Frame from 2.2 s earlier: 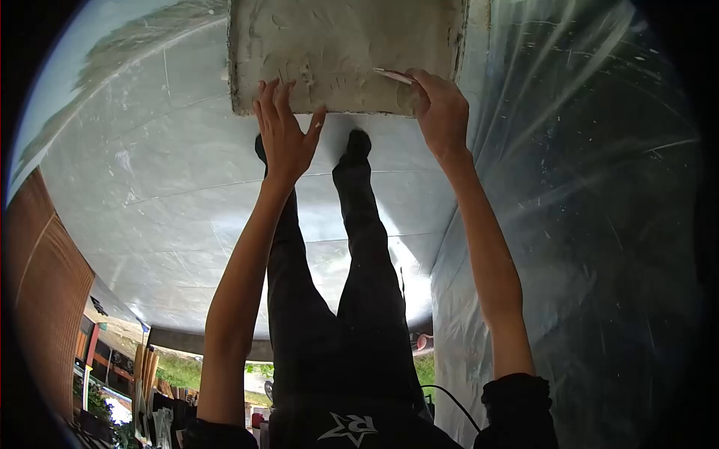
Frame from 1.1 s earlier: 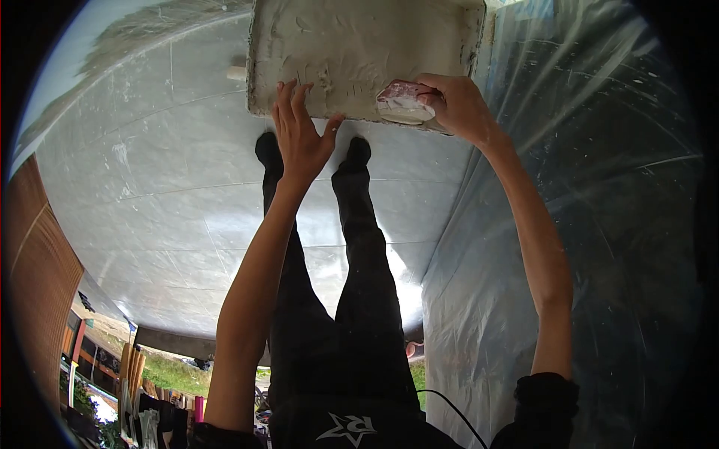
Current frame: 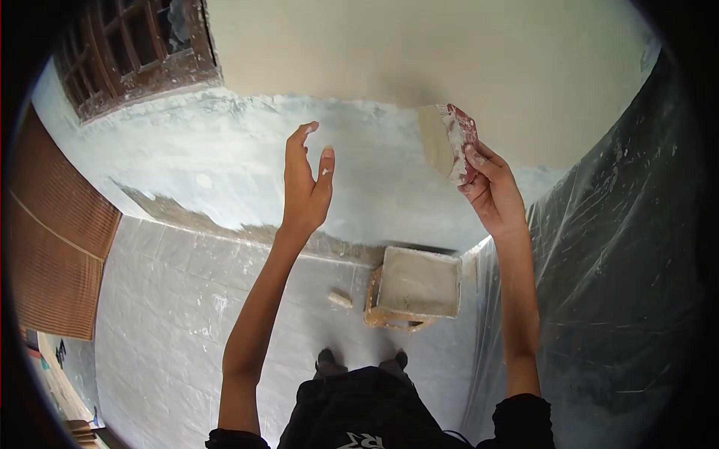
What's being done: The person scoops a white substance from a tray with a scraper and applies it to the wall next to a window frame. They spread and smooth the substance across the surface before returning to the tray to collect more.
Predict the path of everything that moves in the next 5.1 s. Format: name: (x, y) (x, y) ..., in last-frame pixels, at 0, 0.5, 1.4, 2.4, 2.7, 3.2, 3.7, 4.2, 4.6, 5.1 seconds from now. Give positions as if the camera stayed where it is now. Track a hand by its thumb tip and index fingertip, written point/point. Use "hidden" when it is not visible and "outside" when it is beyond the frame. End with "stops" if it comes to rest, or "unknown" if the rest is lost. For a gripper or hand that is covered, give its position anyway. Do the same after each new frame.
red plastic scraper: (452, 144) outside hidden outside outside outside outside outside hidden outside
left hand: (329, 148)/(312, 123) outside outside outside stops
right hand: (472, 147)/(460, 141) outside unknown

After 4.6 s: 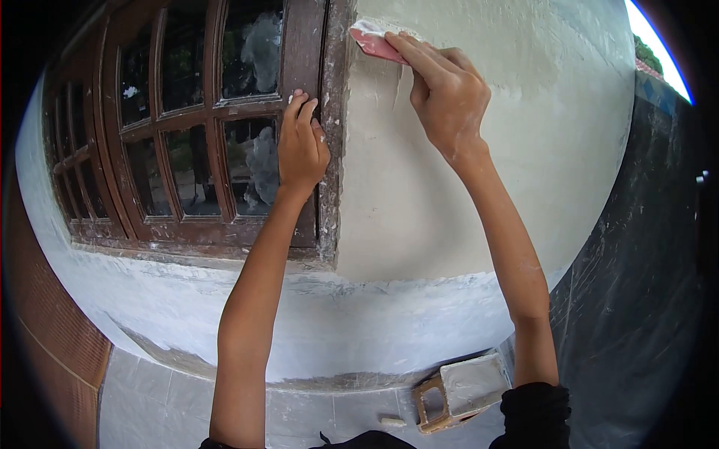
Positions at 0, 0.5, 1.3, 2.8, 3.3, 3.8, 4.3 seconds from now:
red plastic scraper: (382, 42) (369, 74) (422, 71) (379, 51) (434, 70) (381, 72) (450, 53)
right hand: (417, 73)/(390, 40) (391, 94)/(369, 72) (440, 74)/(445, 66) (389, 59)/(395, 45) (439, 75)/(449, 64) (397, 78)/(405, 67) (449, 57)/(459, 51)

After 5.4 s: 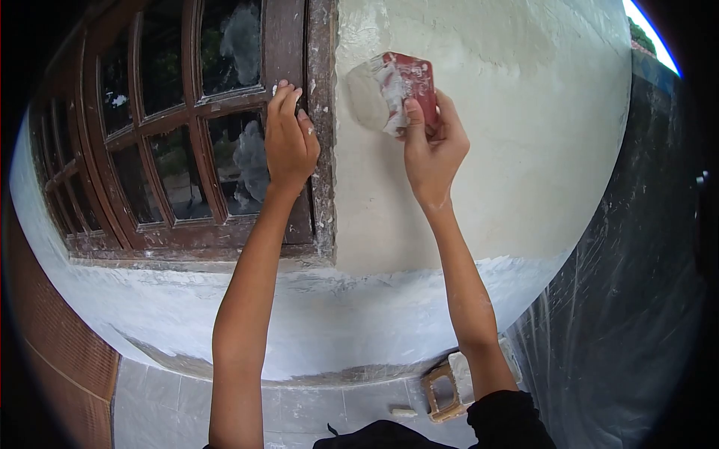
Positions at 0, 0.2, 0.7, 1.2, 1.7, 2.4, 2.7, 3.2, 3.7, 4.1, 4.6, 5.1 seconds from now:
red plastic scraper: (395, 94) (425, 70) (387, 32) (418, 25) (421, 62) (402, 86) (389, 81) (406, 45) (378, 22) (405, 9) (441, 24) (415, 92)
right hand: (406, 103)/(415, 94) (439, 77)/(445, 69) (400, 33)/(411, 24) (427, 31)/(438, 24) (434, 69)/(441, 63) (413, 91)/(422, 86) (400, 87)/(410, 79) (419, 54)/(428, 47) (392, 24)/(404, 14) (416, 8)/(430, 2) (449, 30)/(463, 29) (422, 100)/(431, 95)

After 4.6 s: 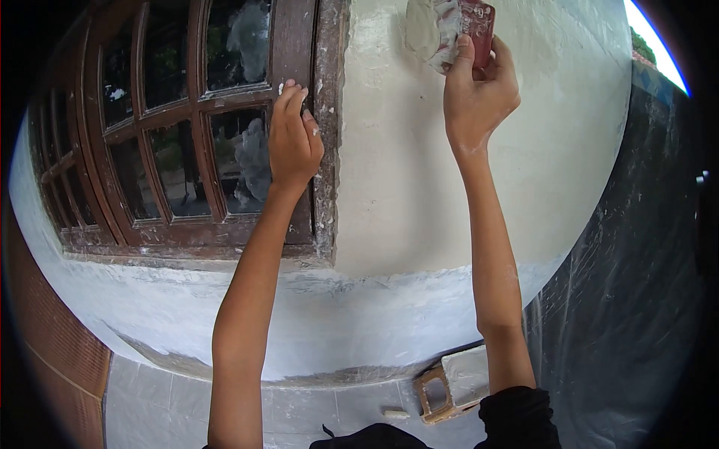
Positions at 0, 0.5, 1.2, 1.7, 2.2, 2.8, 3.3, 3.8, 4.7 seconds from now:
red plastic scraper: (453, 31) (423, 96) (390, 118) (416, 101) (391, 83) (434, 43) (386, 21) (387, 21) (389, 113)
right hand: (460, 38)/(473, 38) (430, 105)/(437, 100) (401, 128)/(409, 121) (421, 109)/(429, 102) (406, 94)/(417, 82) (437, 48)/(446, 41) (395, 22)/(411, 16) (403, 21)/(413, 13) (400, 122)/(410, 113)

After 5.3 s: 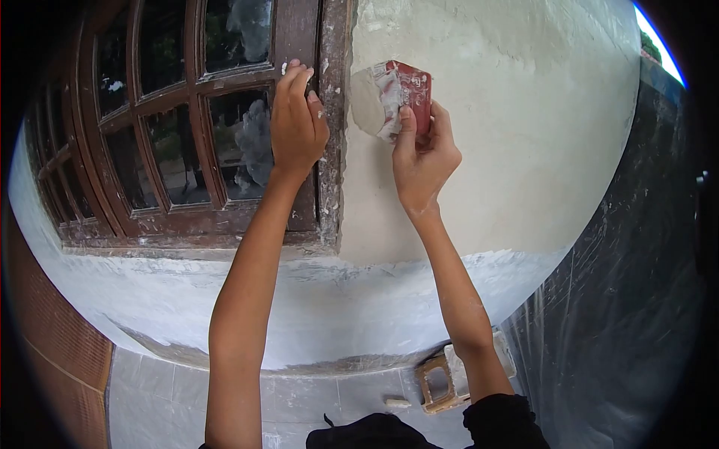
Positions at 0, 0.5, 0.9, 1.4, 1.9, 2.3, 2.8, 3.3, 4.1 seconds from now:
red plastic scraper: (394, 101) (409, 83) (390, 85) (410, 8) (469, 10) (530, 76) (606, 286) (583, 343) (507, 361)
right hand: (407, 108)/(419, 98) (419, 96)/(428, 85) (410, 93)/(420, 81) (429, 8)/(439, 3) (482, 17)/(486, 18) (547, 85)/(546, 84) (614, 296)/(608, 287) (587, 348)/(585, 344) (511, 360)/(510, 357)

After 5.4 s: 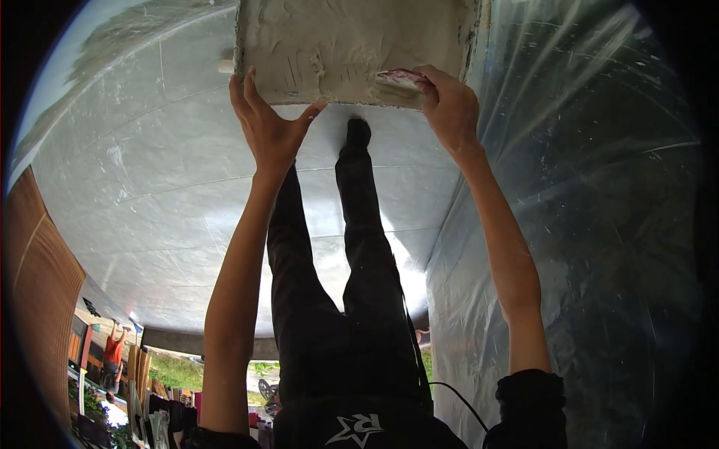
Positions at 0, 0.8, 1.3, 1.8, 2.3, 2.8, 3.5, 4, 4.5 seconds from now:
red plastic scraper: (403, 82) (425, 75) hidden hidden hidden hidden hidden hidden hidden
right hand: (424, 82)/(418, 72) (441, 75)/(440, 62) unknown

